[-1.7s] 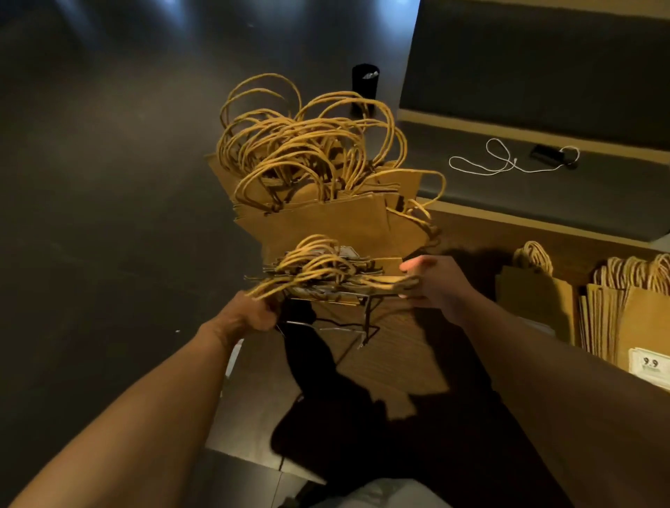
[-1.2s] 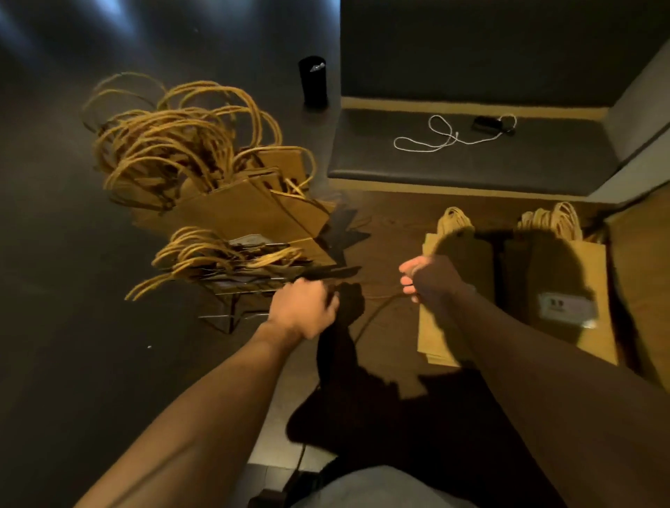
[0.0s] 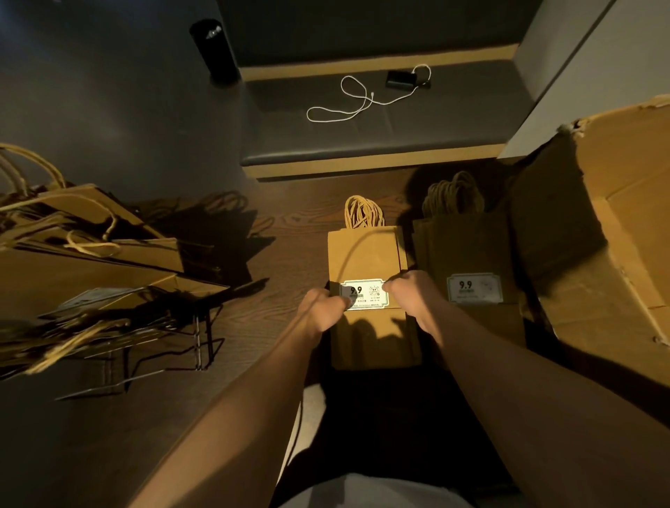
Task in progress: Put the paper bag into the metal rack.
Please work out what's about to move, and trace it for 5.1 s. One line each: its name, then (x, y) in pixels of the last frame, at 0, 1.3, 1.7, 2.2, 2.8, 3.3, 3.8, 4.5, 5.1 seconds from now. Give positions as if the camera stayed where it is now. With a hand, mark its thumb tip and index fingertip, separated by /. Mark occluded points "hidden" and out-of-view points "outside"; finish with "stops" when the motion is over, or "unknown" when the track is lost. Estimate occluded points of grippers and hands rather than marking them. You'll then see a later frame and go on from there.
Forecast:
bunch of small brown paper bags with white labels: (370, 293) (196, 275) (126, 266) (104, 275) (110, 289) (152, 281) (90, 309) (116, 298) (129, 325)
left hand: (351, 301)/(346, 307) (93, 344)/(110, 352) (72, 362)/(89, 306) (115, 339)/(122, 332) (116, 363)/(132, 324) (118, 363)/(136, 306) (111, 353)/(135, 314) (60, 344)/(66, 349) (77, 365)/(85, 367)
right hand: (385, 284)/(390, 287) (212, 294)/(205, 287) (136, 284)/(149, 279) (125, 288)/(121, 273) (139, 302)/(124, 285) (180, 284)/(166, 260) (98, 325)/(121, 303) (134, 307)/(164, 307) (193, 303)/(191, 307)

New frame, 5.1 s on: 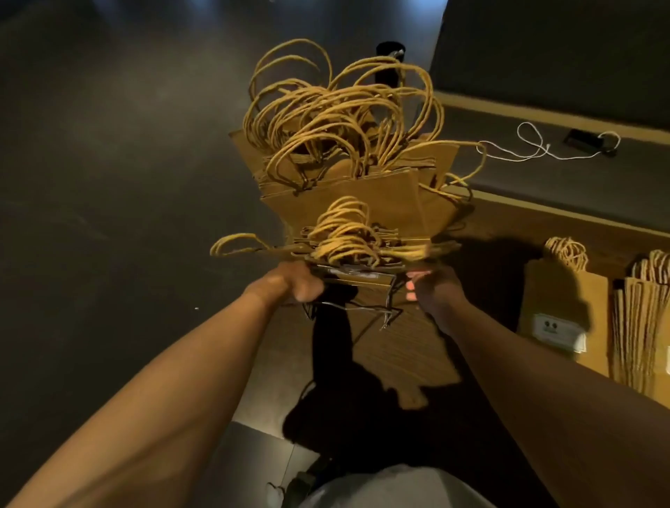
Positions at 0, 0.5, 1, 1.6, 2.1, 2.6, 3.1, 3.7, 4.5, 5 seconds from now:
bunch of small brown paper bags with white labels: (358, 268) (347, 256) stops
bunch of small brown paper bags with white labels: (565, 319) (565, 319) (565, 319) (571, 332) (587, 298) (588, 268) (504, 278) (445, 227) (456, 217) (476, 206)
left hand: (325, 282)/(318, 287) (453, 322)/(454, 327) (556, 320)/(529, 318) (556, 324)/(529, 317) (549, 297)/(562, 292) (545, 264)/(549, 259) (452, 308)/(444, 313) (369, 294)/(367, 286) (374, 299)/(349, 272) (371, 298)/(348, 266)
right hand: (412, 271)/(407, 274) (503, 310)/(492, 313) (593, 333)/(601, 341) (591, 332)/(592, 339) (597, 317)/(604, 298) (596, 286)/(579, 261) (519, 297)/(506, 289) (453, 246)/(464, 242) (464, 229)/(466, 205) (481, 222)/(483, 200)

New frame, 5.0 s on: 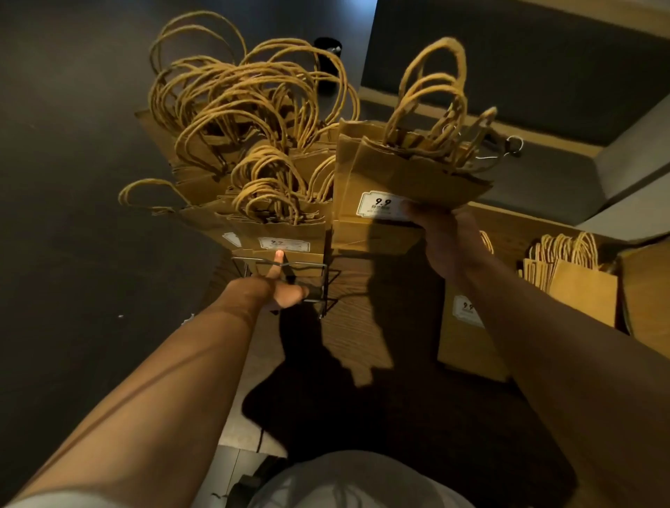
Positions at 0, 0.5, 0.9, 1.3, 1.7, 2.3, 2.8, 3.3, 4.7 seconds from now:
bunch of small brown paper bags with white labels: (396, 195) (384, 252) (342, 237) (383, 226) (389, 240) (346, 239) (313, 241) (294, 248) (293, 252)
left hand: (305, 289)/(282, 259) (300, 287)/(287, 266) (305, 293)/(300, 276) (319, 276)/(290, 252) (317, 292)/(297, 263) (312, 286)/(301, 274) (298, 290)/(279, 268) (235, 270)/(239, 271) (220, 254)/(220, 252)
right hand: (400, 209)/(403, 189) (391, 262)/(389, 243) (349, 247)/(346, 235) (391, 233)/(391, 223) (394, 258)/(398, 237) (351, 252)/(349, 242) (321, 248)/(315, 230) (304, 241)/(324, 246) (323, 249)/(326, 254)

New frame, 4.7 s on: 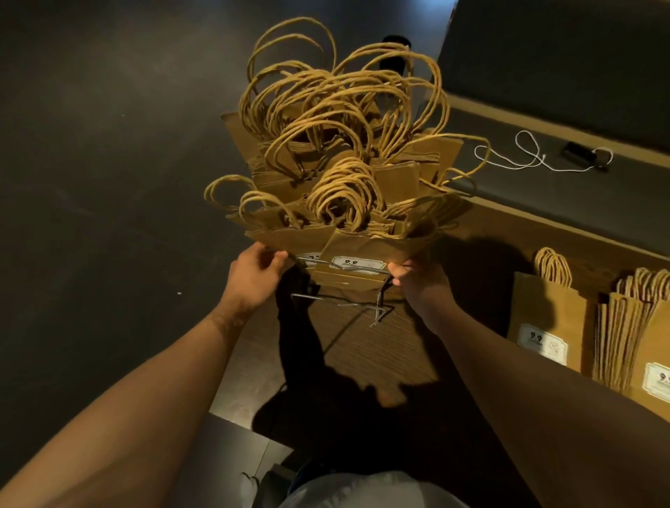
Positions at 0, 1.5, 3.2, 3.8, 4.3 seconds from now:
bunch of small brown paper bags with white labels: (351, 257) (326, 249) stops
bunch of small brown paper bags with white labels: (549, 327) (595, 345) (592, 310) (499, 273) (474, 243)
left hand: (284, 253)/(284, 251) (540, 337)/(519, 336) (500, 265)/(504, 286) (359, 297)/(355, 285) (362, 340)/(353, 291)
right hand: (385, 259)/(387, 264) (568, 344)/(584, 343) (538, 303)/(522, 303) (471, 263)/(460, 252) (471, 238)/(463, 226)

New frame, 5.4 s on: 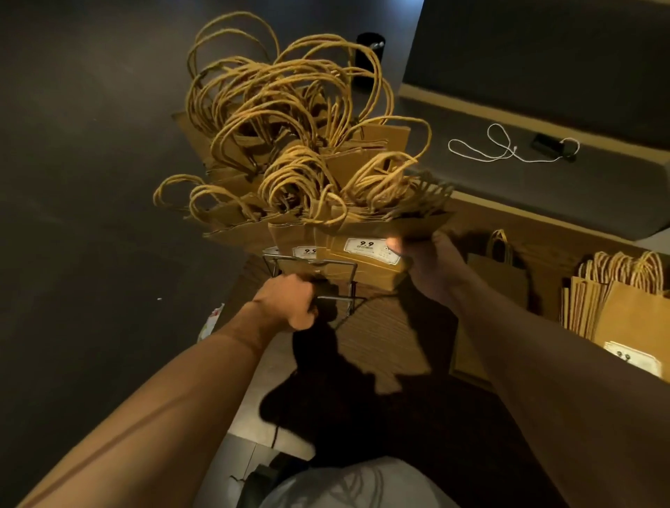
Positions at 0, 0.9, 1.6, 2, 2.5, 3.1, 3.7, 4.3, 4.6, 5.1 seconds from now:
bunch of small brown paper bags with white labels: (377, 243) (400, 233) (381, 234) (376, 240) (380, 237) (372, 233) (346, 245) (341, 227) (350, 225) (335, 235)
left hand: (315, 309)/(309, 300) (328, 321)/(329, 268) (328, 327)/(319, 265) (338, 312)/(334, 268) (339, 316)/(329, 259) (343, 311)/(344, 258) (336, 300)/(321, 273) (335, 318)/(319, 288) (335, 320)/(323, 284) (317, 303)/(308, 296)
right hand: (391, 248)/(386, 228) (409, 234)/(403, 217) (390, 227)/(383, 215) (387, 233)/(379, 226) (394, 228)/(386, 226) (407, 228)/(397, 212) (385, 248)/(384, 229) (379, 231)/(372, 219) (372, 238)/(362, 232) (356, 240)/(363, 247)

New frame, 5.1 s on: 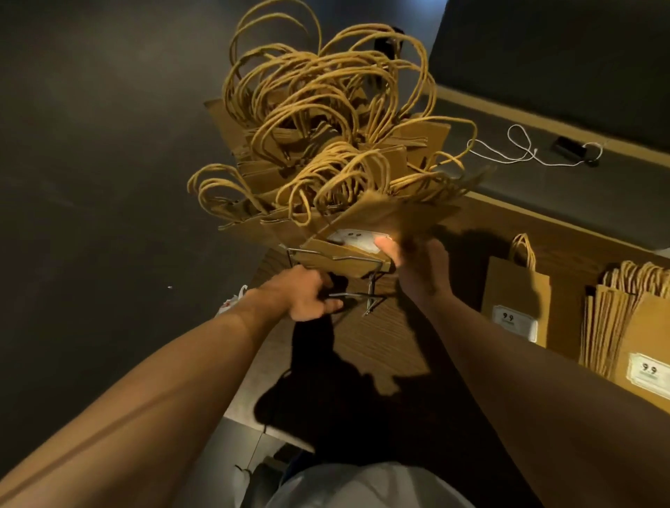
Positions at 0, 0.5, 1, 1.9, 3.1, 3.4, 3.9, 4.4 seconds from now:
bunch of small brown paper bags with white labels: (361, 233) (336, 250) (339, 253) (324, 233) stops
bunch of small brown paper bags with white labels: (516, 312) (516, 312) (516, 312) (566, 325) (559, 277) (504, 263) (448, 216) (421, 195)
left hand: (339, 300)/(328, 293) (315, 275)/(310, 271) (334, 271)/(325, 275) (520, 319)/(491, 322) (419, 278)/(424, 283) (339, 271)/(334, 232) (334, 262)/(334, 228) (345, 269)/(336, 267)
right hand: (382, 238)/(389, 246) (358, 251)/(366, 248) (389, 261)/(387, 265) (543, 324)/(549, 330) (502, 285)/(500, 265) (458, 268)/(453, 251) (427, 224)/(428, 226) (420, 219)/(414, 210)

